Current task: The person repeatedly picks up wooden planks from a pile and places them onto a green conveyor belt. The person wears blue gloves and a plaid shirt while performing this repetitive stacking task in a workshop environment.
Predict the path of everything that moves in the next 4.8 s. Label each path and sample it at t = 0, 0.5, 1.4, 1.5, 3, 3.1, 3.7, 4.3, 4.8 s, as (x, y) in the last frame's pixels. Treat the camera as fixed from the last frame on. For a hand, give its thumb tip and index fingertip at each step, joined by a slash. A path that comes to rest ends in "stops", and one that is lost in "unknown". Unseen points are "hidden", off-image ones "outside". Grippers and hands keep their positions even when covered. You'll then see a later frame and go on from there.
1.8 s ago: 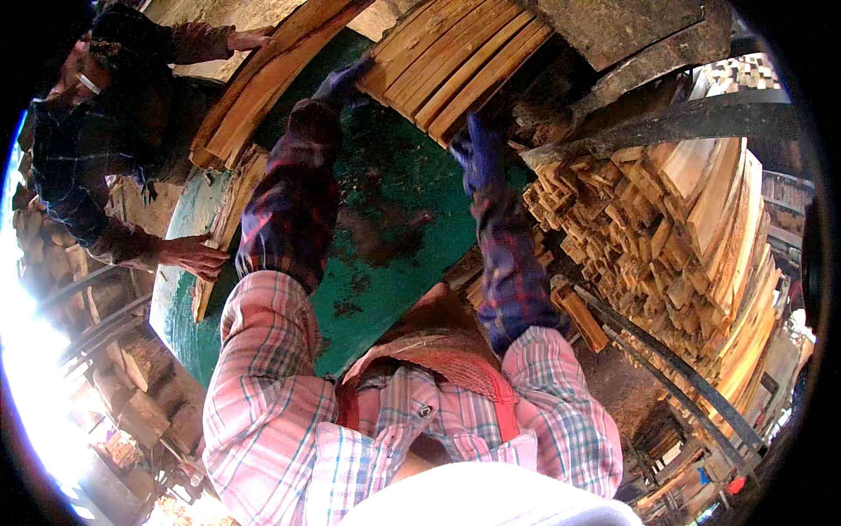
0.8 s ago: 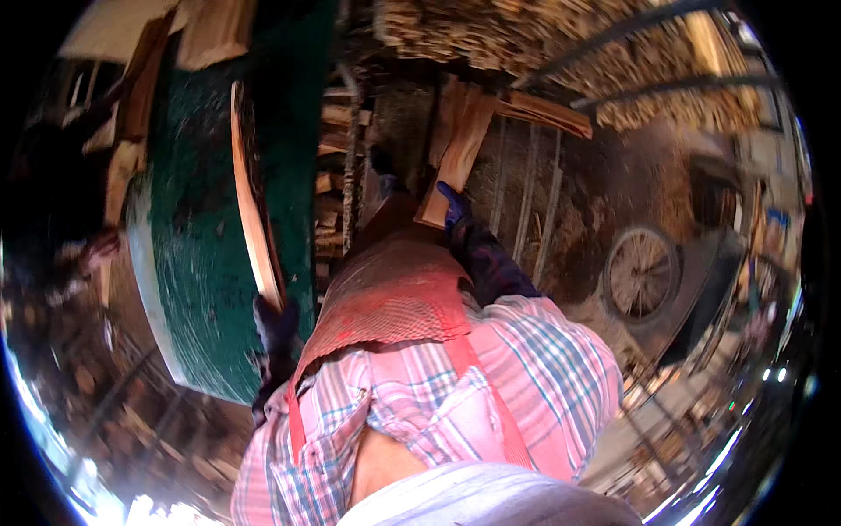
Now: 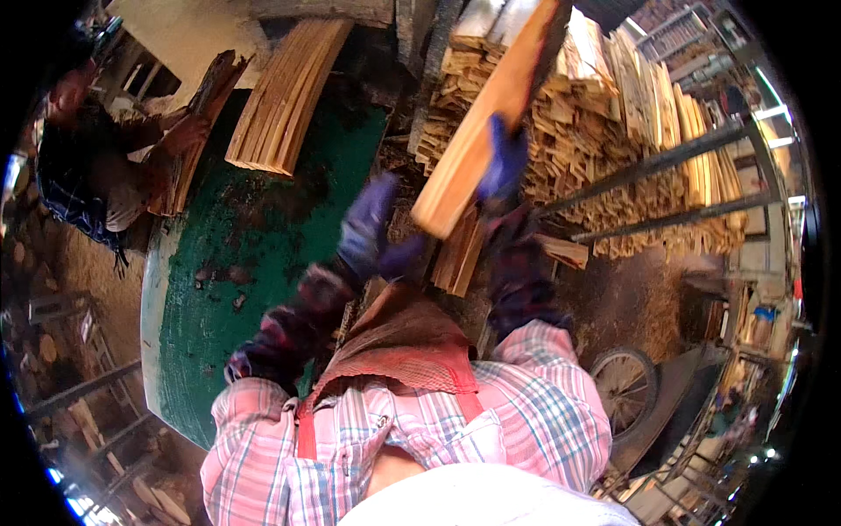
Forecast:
bundle of sawn planks: (286, 95) (296, 106) (234, 317) (232, 340) (194, 380) stops
narrow wooden plank: hidden hidden hidden hidden (414, 286) (383, 269) hidden hidden hidden
thick wooden plank: hidden hidden hidden hidden hidden hidden (372, 36) (357, 145) outside
left hand: (414, 238)/(391, 183) (247, 137)/(222, 139) (250, 376)/(247, 370) (254, 387)/(250, 382) (313, 307)/(295, 287) (313, 305)/(297, 287) (287, 221)/(274, 212) (336, 124)/(362, 129) (404, 26)/(390, 3)
right hand: (488, 123)/(494, 122) (447, 44)/(451, 32) (257, 351)/(259, 332) (259, 363)/(258, 340) (428, 297)/(430, 285) (396, 267)/(398, 255) (367, 49)/(378, 45) (373, 228)/(379, 202) outside

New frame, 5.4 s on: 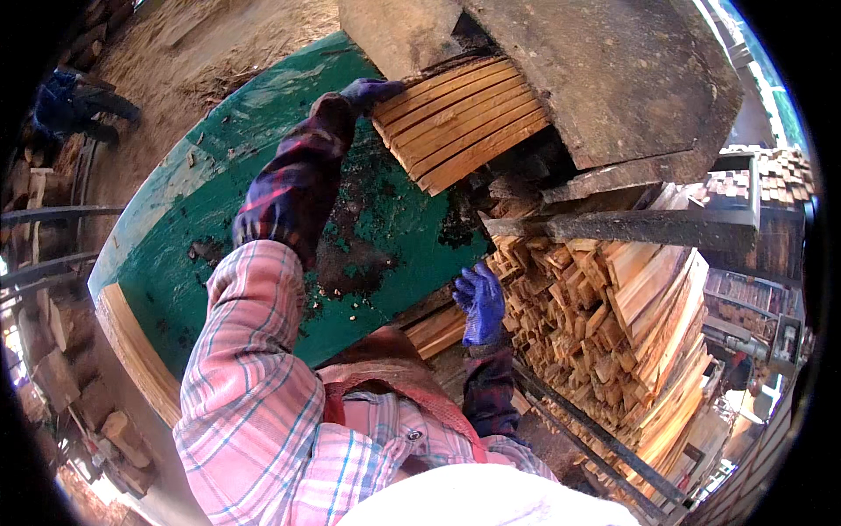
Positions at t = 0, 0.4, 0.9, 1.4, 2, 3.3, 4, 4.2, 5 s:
dark bark-covered slab: (434, 70) (334, 71) (327, 69) stops
bundle of sawn planks: (460, 121) (460, 121) (455, 132) (442, 144) (245, 264) (181, 324) stops
thin wooden plank: hidden hidden hidden hidden hidden (267, 329) (285, 336) (340, 334) hidden
left hand: (389, 89)/(390, 90) (369, 92)/(369, 84) (400, 123)/(399, 130) (383, 137)/(385, 140) (207, 330)/(210, 305) (278, 401)/(277, 365) (302, 400)/(274, 355) (312, 423)/(299, 385) (178, 406)/(166, 392)
right hand: (482, 276)/(479, 265) (469, 194)/(468, 188) (439, 167)/(462, 164) (424, 175)/(433, 176) (249, 331)/(267, 301) (371, 400)/(373, 385) (337, 353)/(338, 335) (356, 366)/(358, 352) (215, 281)/(224, 256)

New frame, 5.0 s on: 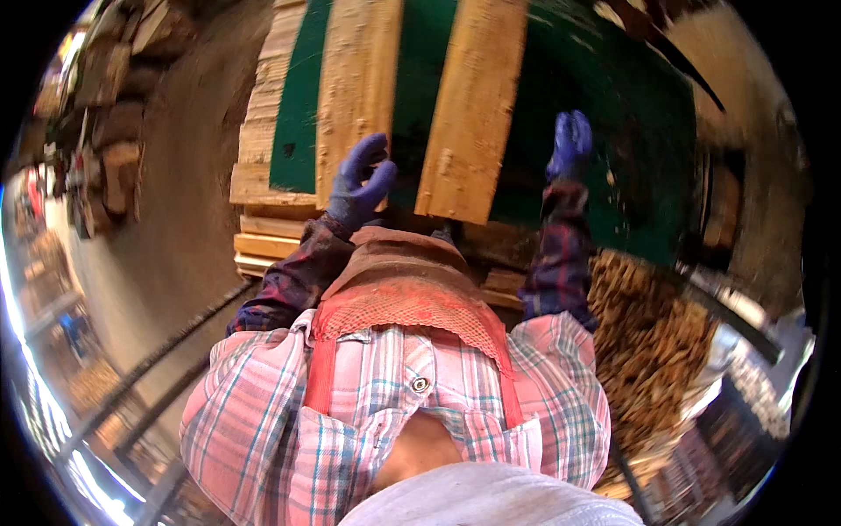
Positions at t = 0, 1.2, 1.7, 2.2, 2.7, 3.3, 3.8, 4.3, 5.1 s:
bundle of sawn planks: (359, 99) (358, 190) (382, 100) hidden hidden hidden hidden hidden hidden
bundle of sawn planks: (473, 105) (395, 122) (414, 45) hidden hidden hidden hidden hidden hidden
thick wooden plank: hidden hidden hidden (750, 238) (750, 242) (761, 354) hidden hidden hidden
bundle of sawn planks: hidden hidden hidden (758, 212) (758, 212) (758, 212) (758, 212) (744, 217) (644, 137)
left hand: (390, 166)/(381, 141) (303, 210)/(314, 185) (435, 59)/(436, 47) (696, 164)/(692, 164) (715, 193)/(708, 195) (767, 319)/(767, 320) (732, 143)/(729, 150) (736, 209)/(729, 200) (647, 156)/(638, 142)
right hand: (564, 124)/(572, 118) (342, 93)/(351, 85) (523, 95)/(517, 85) (725, 228)/(716, 230) (729, 229)/(719, 224) (746, 360)/(743, 355) (741, 255)/(736, 247) (738, 237)/(732, 224) (667, 129)/(653, 108)

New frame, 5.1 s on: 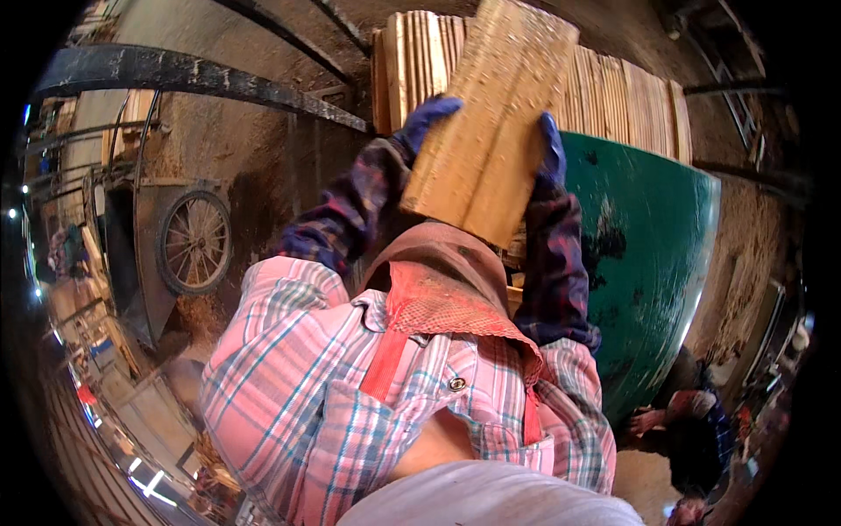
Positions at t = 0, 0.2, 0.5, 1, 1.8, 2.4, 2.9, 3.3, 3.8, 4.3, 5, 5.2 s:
bundle of sawn planks: (490, 121) (461, 102) (461, 79) hidden hidden hidden hidden hidden hidden hidden hidden hidden
thick wooden plank: hidden hidden hidden hidden (492, 486) (466, 459) hidden hidden hidden hidden hidden hidden
bundle of sawn planks: hidden hidden hidden (514, 518) (514, 518) (514, 518) (514, 518) (514, 518) (524, 506) (526, 506) (529, 480) (579, 430)
left hand: (451, 109)/(469, 108) (403, 98)/(405, 96) (421, 73)/(425, 68) (575, 369)/(578, 364) (530, 426)/(537, 418) (486, 470)/(469, 466) (465, 495)/(465, 493) (551, 466)/(552, 460) (558, 459)/(567, 460) (564, 462)/(571, 455) (527, 467)/(536, 451) (588, 409)/(591, 388)
right hand: (539, 158)/(546, 131) (499, 150)/(496, 131) (531, 178)/(526, 172) (520, 422)/(525, 434) (497, 485)/(498, 472) (456, 420)/(449, 415) outside (474, 478)/(479, 471) (493, 479)/(496, 467) (504, 493)/(511, 481) (493, 477)/(504, 461) (540, 427)/(542, 405)

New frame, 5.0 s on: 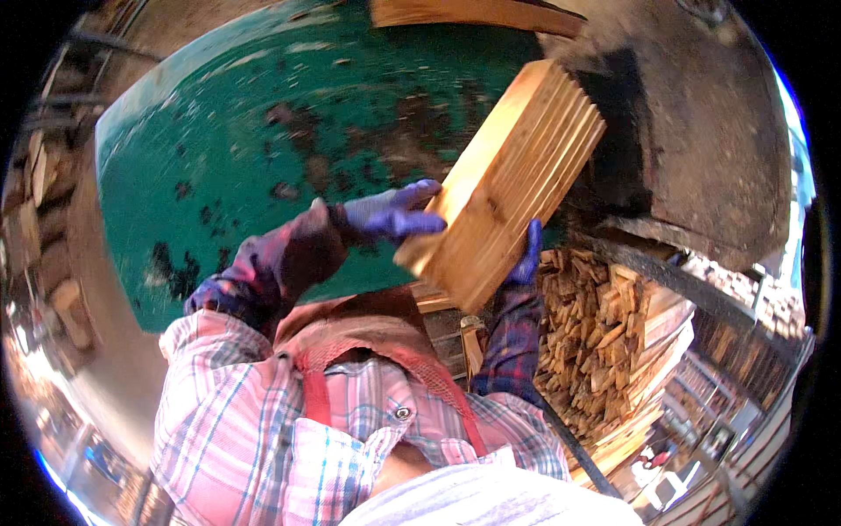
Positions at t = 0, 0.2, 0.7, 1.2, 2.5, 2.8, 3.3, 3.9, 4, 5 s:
bundle of sawn planks: (506, 184) (317, 203) (78, 335) hidden hidden hidden hidden hidden hidden hidden
thick wooden plank: hidden hidden hidden hidden (616, 175) (612, 170) (562, 192) (667, 373) (743, 390) hidden
left hand: (446, 227)/(446, 184) (297, 177)/(304, 156) (91, 321)/(95, 299) unknown
right hand: (536, 225)/(509, 207) (373, 223)/(359, 216) (107, 293)/(110, 281) unknown

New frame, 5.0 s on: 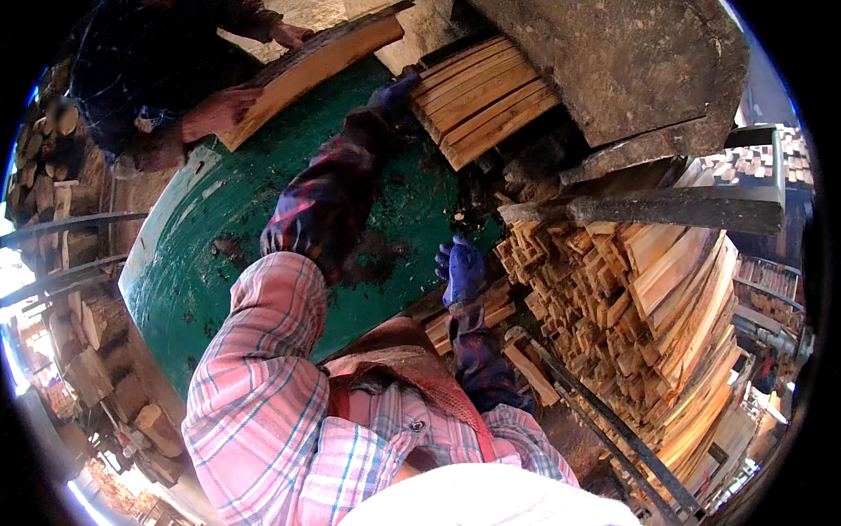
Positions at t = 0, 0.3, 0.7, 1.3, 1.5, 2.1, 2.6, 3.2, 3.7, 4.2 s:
thin bark-edged plank: (447, 55) (438, 59) (365, 140) (426, 354) (445, 403) hidden hidden hidden hidden hidden
bundle of sawn planks: (484, 101) (484, 101) (484, 101) (484, 101) (484, 101) (484, 101) (441, 120) (352, 241) (153, 404) (106, 428)
left hand: (419, 100)/(419, 80) (401, 118)/(401, 94) (305, 221)/(305, 209) (335, 365)/(341, 350) (352, 381)/(359, 365) (358, 323)/(365, 308) (339, 121)/(345, 109) (297, 285)/(308, 260) (167, 395)/(168, 378) (122, 401)/(121, 384)
right hand: (456, 243)/(454, 237) (456, 245)/(455, 236) (381, 262)/(385, 249) (406, 389)/(419, 374) (436, 411)/(441, 402) (472, 348)/(475, 338) (481, 169)/(482, 162) (387, 253)/(384, 243) (165, 371)/(170, 371) (108, 383)/(100, 366)

